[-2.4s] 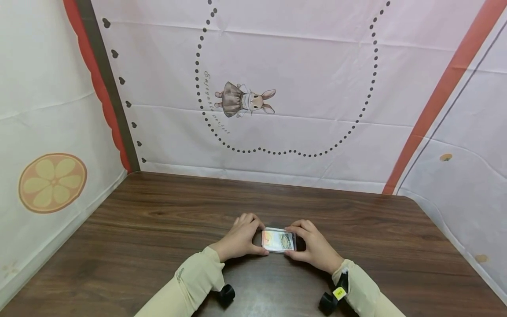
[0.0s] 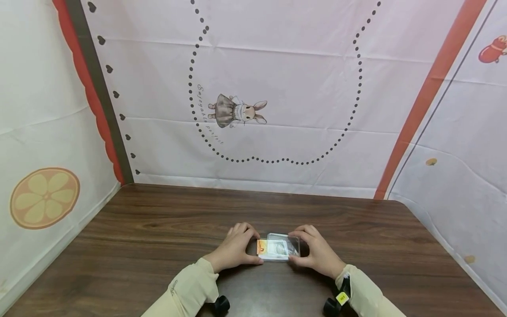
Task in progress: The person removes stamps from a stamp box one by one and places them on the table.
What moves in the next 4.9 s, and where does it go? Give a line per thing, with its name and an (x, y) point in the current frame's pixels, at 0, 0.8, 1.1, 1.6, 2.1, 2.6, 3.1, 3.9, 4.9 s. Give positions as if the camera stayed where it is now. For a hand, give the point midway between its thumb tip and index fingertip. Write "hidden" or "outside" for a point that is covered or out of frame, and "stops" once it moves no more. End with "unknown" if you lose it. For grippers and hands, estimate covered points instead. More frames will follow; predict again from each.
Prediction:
clear plastic box lid: (284, 246) (289, 245) (289, 245) (295, 244) (297, 244) (299, 244) (304, 244) (308, 244) (309, 243)
right hand: (285, 247) (290, 247) (292, 247) (297, 246) (300, 246) (301, 245) (306, 245) (310, 245) (310, 245)

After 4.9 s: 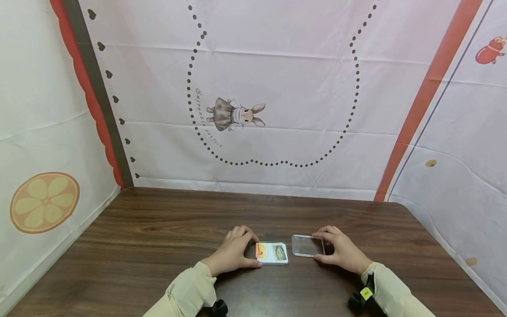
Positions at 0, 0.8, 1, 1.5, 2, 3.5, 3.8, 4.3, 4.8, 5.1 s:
right hand: (309, 248) (309, 248) (309, 248) (309, 247) (309, 246) (304, 240) (302, 242) (295, 244) (290, 246) (287, 246)

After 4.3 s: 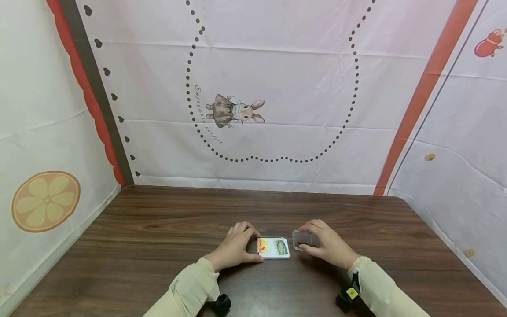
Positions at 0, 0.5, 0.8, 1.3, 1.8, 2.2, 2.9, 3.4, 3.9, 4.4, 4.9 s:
right hand: (296, 239) (291, 241) (288, 242) (288, 242) (285, 245) (283, 245) (280, 245) (279, 246) stops

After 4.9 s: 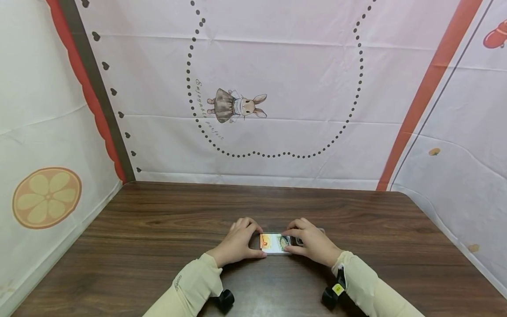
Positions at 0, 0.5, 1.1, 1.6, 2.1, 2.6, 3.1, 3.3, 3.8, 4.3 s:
white stamp with green oval picture: (284, 242) (284, 242) (284, 243) (285, 243) (287, 241) (290, 243) (292, 243) (292, 243) (296, 245) (299, 246)
right hand: (279, 244) (280, 245) (280, 246) (281, 246) (283, 244) (286, 245) (287, 245) (288, 246) (291, 247) (295, 247)

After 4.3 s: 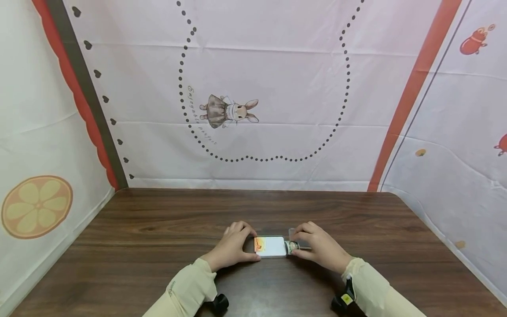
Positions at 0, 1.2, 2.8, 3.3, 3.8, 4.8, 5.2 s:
white stamp with green oval picture: (292, 247) (296, 250) (299, 254) stops
right hand: (288, 249) (290, 252) (294, 257) stops

